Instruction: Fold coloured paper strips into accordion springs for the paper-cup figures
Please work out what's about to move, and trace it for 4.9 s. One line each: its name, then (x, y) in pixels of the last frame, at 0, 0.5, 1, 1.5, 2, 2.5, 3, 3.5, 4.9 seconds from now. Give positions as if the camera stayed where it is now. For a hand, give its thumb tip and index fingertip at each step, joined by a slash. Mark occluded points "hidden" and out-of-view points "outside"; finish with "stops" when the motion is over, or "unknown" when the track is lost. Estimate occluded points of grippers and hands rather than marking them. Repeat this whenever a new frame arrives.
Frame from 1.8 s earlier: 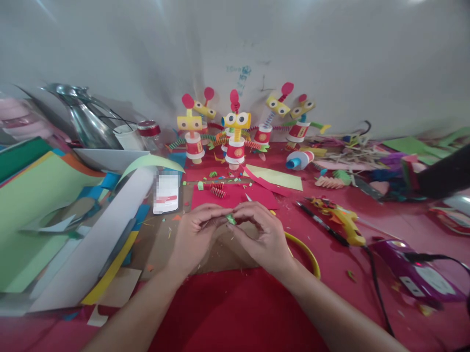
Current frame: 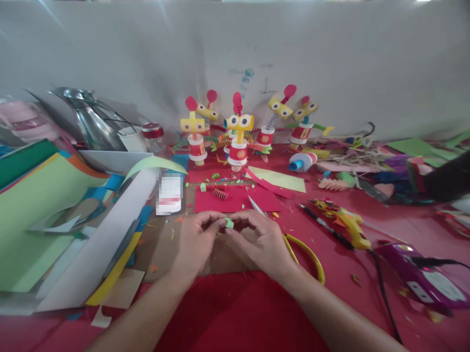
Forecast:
small green folded paper spring: (229, 224) (229, 220) (215, 208) (211, 206) (211, 207) (219, 209) (220, 209) (221, 208) (222, 214)
scissors with red and yellow handles: (289, 243) (289, 243) (281, 243) (250, 259) (247, 255) (276, 247) (281, 250) stops
yellow hot glue gun: (348, 223) (348, 223) (348, 223) (348, 223) (348, 223) (348, 223) (345, 220) (363, 209) (281, 265)
left hand: (228, 219)/(231, 218) (230, 218)/(228, 218) (214, 211)/(213, 209) (209, 211)/(206, 210) (210, 213)/(207, 210) (215, 210)/(213, 209) (216, 212)/(212, 210) (217, 214)/(214, 207) (219, 219)/(217, 206)
right hand: (232, 229)/(229, 223) (241, 218)/(233, 215) (293, 265)/(284, 243) (246, 297)/(257, 248) (259, 277)/(250, 244) (278, 263)/(276, 243) (349, 230)/(352, 229) (362, 223)/(358, 228) (269, 288)/(264, 262)

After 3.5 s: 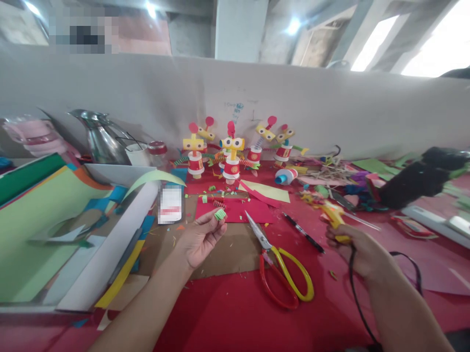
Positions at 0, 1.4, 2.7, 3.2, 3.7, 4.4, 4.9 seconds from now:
small green folded paper spring: (220, 214) (222, 218) (222, 219) (215, 216) (204, 214) (200, 232) (199, 232)
yellow hot glue gun: (330, 213) (270, 256) (274, 259) (308, 212) (317, 216) (311, 221) (311, 221)
left hand: (217, 219)/(215, 213) (220, 222)/(218, 212) (219, 222)/(216, 214) (216, 215)/(216, 215) (201, 216)/(208, 218) (194, 230)/(203, 234) (189, 246)/(205, 243)
right hand: (331, 226)/(329, 230) (262, 278)/(257, 257) (267, 282)/(260, 257) (314, 211)/(311, 226) (312, 215)/(319, 228) (232, 232)/(223, 231) (228, 246)/(218, 246)

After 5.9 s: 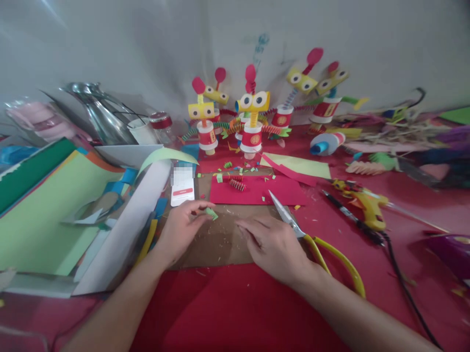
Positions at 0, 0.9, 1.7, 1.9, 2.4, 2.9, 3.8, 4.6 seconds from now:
small green folded paper spring: (211, 213) (243, 204) (243, 211) (243, 209) (244, 206) (238, 196) (231, 195) (230, 196)
yellow hot glue gun: (367, 203) (367, 203) (367, 203) (367, 203) (367, 203) (367, 203) (367, 203) (393, 191)
left hand: (210, 215)/(214, 208) (244, 211)/(242, 197) (243, 210)/(242, 203) (239, 207)/(239, 207) (233, 201)/(240, 205) (233, 204)/(230, 201) (229, 204)/(223, 196) (232, 202)/(226, 195)
right hand: (247, 231)/(235, 226) (252, 214)/(248, 204) (252, 210)/(244, 204) (254, 206)/(246, 203) (253, 209)/(247, 199) (262, 198)/(254, 193) (251, 218)/(241, 217) (374, 203)/(385, 203)

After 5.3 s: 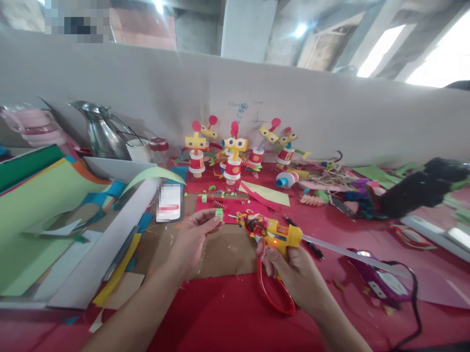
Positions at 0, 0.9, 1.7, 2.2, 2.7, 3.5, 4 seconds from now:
small green folded paper spring: (219, 213) (223, 216) (222, 216) (222, 217) (222, 218) (226, 222) (218, 221)
yellow hot glue gun: (273, 232) (268, 233) (271, 231) (265, 228) (286, 224) (271, 230) hidden
left hand: (220, 218)/(218, 212) (224, 222)/(221, 214) (223, 222)/(221, 214) (225, 223)/(221, 213) (225, 222)/(221, 214) (228, 227)/(225, 218) (217, 224)/(221, 215)
right hand: (264, 244)/(261, 256) (257, 245)/(257, 255) (260, 244)/(267, 262) (257, 241)/(264, 257) (276, 232)/(277, 252) (263, 241)/(271, 263) unknown

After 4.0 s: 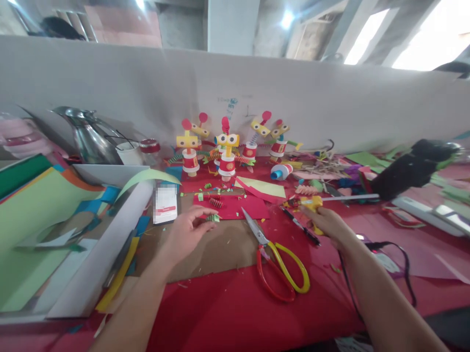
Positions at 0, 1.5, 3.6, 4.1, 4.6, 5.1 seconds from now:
small green folded paper spring: (214, 218) (203, 232) hidden (201, 234) (201, 231) (203, 223)
left hand: (213, 221)/(217, 212) (199, 232)/(205, 235) unknown

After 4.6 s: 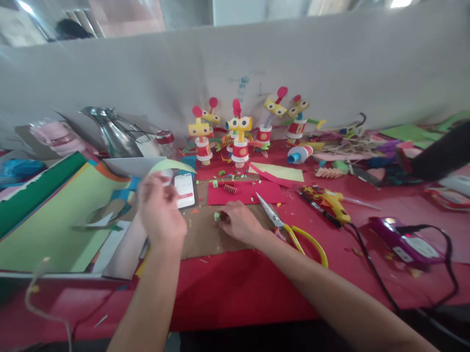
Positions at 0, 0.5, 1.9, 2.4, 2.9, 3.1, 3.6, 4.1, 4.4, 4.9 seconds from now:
small green folded paper spring: (217, 216) (218, 208) (226, 178) (216, 188) stops
scissors with red and yellow handles: (283, 228) (283, 228) (283, 228) (283, 228) (283, 228) (283, 228) (280, 228) (310, 226) stops
right hand: (218, 222)/(218, 217) (219, 212)/(218, 211) (231, 176)/(229, 178) (221, 187)/(220, 186) (233, 181)/(228, 178) (249, 195)/(243, 196) (289, 242)/(283, 228) (316, 238)/(313, 227) (301, 253)/(295, 237) (287, 268)/(278, 254)

